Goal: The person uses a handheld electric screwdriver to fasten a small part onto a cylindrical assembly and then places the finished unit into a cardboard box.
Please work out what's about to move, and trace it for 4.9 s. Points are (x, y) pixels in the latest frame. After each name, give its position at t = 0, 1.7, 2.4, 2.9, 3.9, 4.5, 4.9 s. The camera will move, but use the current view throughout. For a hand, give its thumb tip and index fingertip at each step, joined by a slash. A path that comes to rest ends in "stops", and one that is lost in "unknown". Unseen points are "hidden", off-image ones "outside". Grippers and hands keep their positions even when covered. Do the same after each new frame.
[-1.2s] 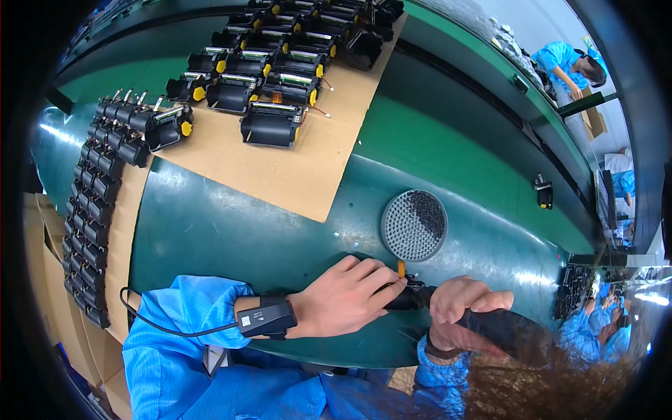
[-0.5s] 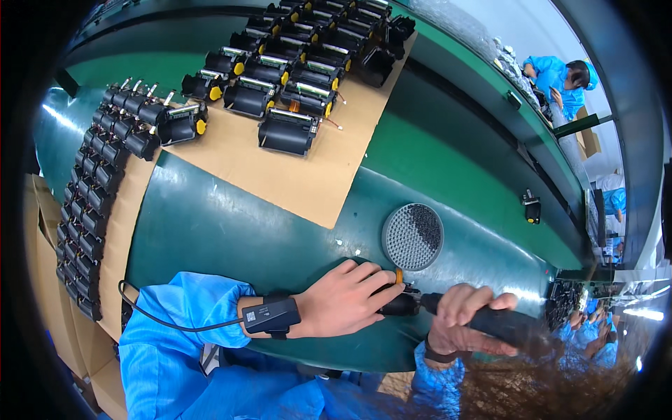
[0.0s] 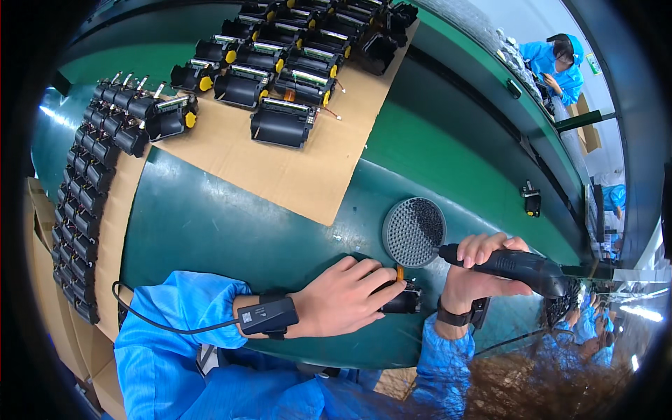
black electric screwdriver: (504, 265) (503, 311) (485, 323) (468, 333) hidden hidden hidden
black printer assembly with yellow gear: (397, 298) (393, 298) (392, 301) (389, 301) (297, 279) (112, 205) (121, 173)
left hand: (378, 313)/(400, 282) (381, 312)/(396, 272) (380, 313)/(395, 273) (381, 314)/(398, 273) (289, 297)/(317, 282) (134, 206)/(110, 169) (140, 173)/(121, 137)
right hand: (533, 296)/(509, 240) (537, 347)/(516, 295) (498, 362)/(471, 300) (469, 378)/(447, 313) (477, 259)/(474, 278) (478, 264)/(476, 279) (466, 291)/(484, 276)

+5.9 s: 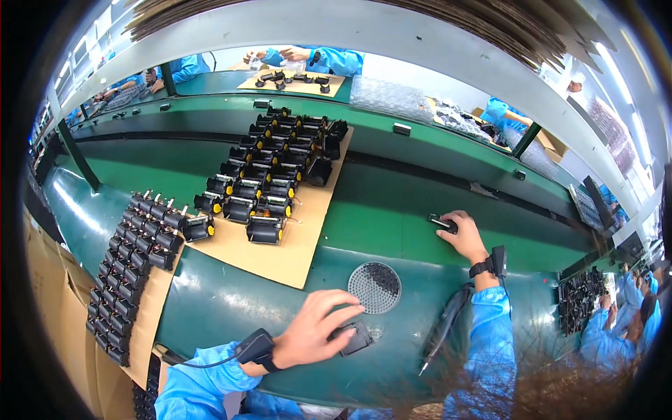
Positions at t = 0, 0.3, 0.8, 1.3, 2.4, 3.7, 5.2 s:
black printer assembly with yellow gear: (450, 225) (438, 234) (381, 294) (349, 288) (337, 291) (355, 307) (345, 339)
small print head with orange ribbon cable: (437, 220) (437, 220) (437, 220) (418, 223) (351, 286) (355, 296) hidden
left hand: (350, 329)/(361, 306) (394, 311)/(402, 285) (356, 274)/(375, 282) (352, 296)/(358, 269) (333, 298)/(335, 259) (340, 298)/(353, 294) (334, 357)/(346, 330)
right hand: (441, 231)/(444, 213) (428, 238)/(434, 221) (376, 318)/(362, 255) (416, 225)/(420, 215) (356, 298)/(371, 281) (355, 302)/(360, 289) (451, 314)/(475, 294)

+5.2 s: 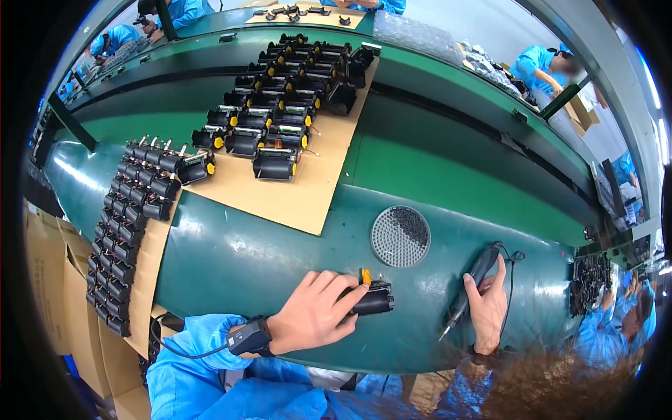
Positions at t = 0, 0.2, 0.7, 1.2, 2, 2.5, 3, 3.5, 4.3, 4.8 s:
black electric screwdriver: (474, 281) (481, 278) (510, 291) (520, 275) (465, 231) (461, 227) (479, 293) (464, 293) (454, 283) (460, 239)
black printer assembly with yellow gear: (369, 298) (371, 299) (364, 301) (373, 292) (383, 295) stops
left hand: (350, 315)/(366, 286) (350, 317)/(365, 288) (342, 317)/(361, 287) (352, 310)/(373, 274) (367, 313)/(383, 277) stops
right hand: (476, 274)/(502, 256) (478, 275)/(508, 251) (538, 276)/(526, 244) (555, 281)/(549, 225) (505, 256)/(467, 214) (488, 251)/(457, 214) (522, 327)/(484, 275) (495, 333)/(465, 275) (479, 323)/(452, 271) (503, 274)/(465, 223)

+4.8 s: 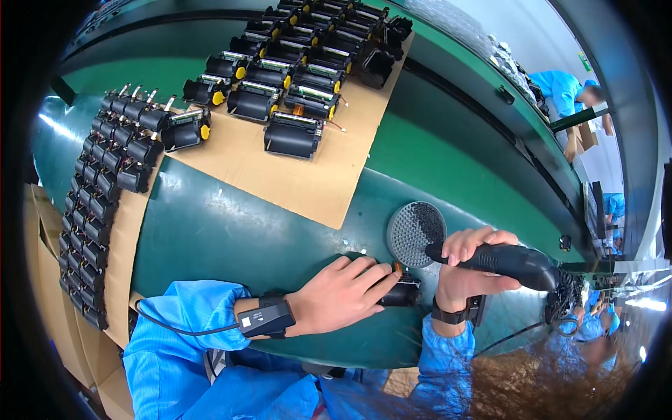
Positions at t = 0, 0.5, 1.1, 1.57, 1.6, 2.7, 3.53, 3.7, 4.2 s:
black electric screwdriver: (494, 259) (491, 253) (483, 312) (472, 312) (472, 313) (508, 279) hidden hidden hidden
black printer assembly with yellow gear: (395, 292) (397, 292) (394, 293) (393, 293) (393, 293) (389, 296) (140, 232) (132, 227) (129, 209)
left hand: (375, 305)/(395, 271) (376, 307)/(398, 272) (380, 307)/(393, 269) (380, 305)/(392, 269) (380, 305)/(392, 269) (377, 310)/(395, 277) (153, 247)/(146, 215) (142, 236)/(132, 203) (143, 210)/(121, 188)
right hand: (521, 297)/(492, 237) (513, 285)/(481, 231) (516, 347)/(487, 294) (493, 355)/(469, 291) (492, 355)/(468, 291) (546, 290)/(529, 261) (538, 291)/(519, 276) (537, 290)/(519, 271) (536, 289)/(518, 270)

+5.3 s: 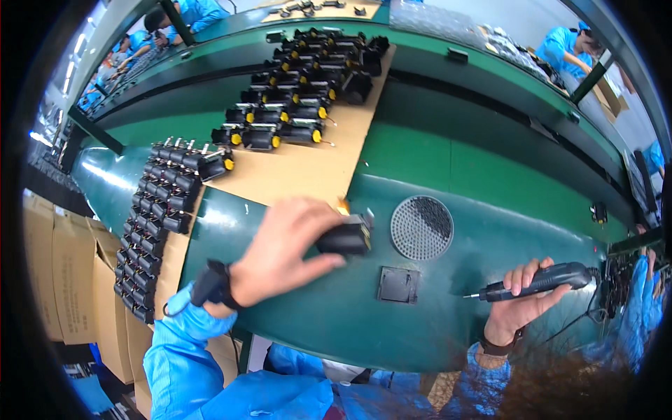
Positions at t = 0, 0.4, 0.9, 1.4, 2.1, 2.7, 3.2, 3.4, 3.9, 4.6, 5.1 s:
black electric screwdriver: (536, 281) (531, 282) (528, 285) (523, 260) (511, 248) (500, 237) (490, 297) (487, 293) (486, 293) (482, 294) (475, 299)
black printer assembly with yellow gear: (342, 236) (398, 290) (406, 288) stops
left hand: (333, 260)/(343, 216) (385, 312)/(405, 277) (396, 309)/(414, 273) stops
right hand: (567, 283)/(545, 260) (565, 285)/(539, 260) (565, 293)/(537, 263) (570, 301)/(530, 229) unknown

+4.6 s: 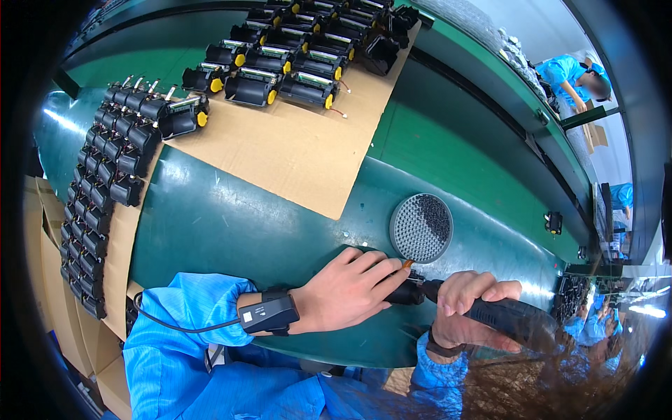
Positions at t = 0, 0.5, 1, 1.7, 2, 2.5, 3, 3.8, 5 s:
black electric screwdriver: (491, 313) (486, 318) (487, 304) (506, 248) (506, 247) (519, 274) (480, 319) (471, 312) (515, 284)
black printer assembly with yellow gear: (402, 290) (402, 290) (401, 288) (402, 288) (402, 288) (401, 288) (398, 287) (396, 287) (404, 324)
right hand: (518, 357)/(491, 294) (501, 364)/(480, 293) (516, 352)/(488, 284) (536, 286)/(505, 221) (536, 283)/(502, 221) (553, 315)/(528, 250) (504, 368)/(479, 298) (495, 362)/(463, 292) (547, 300)/(524, 268)

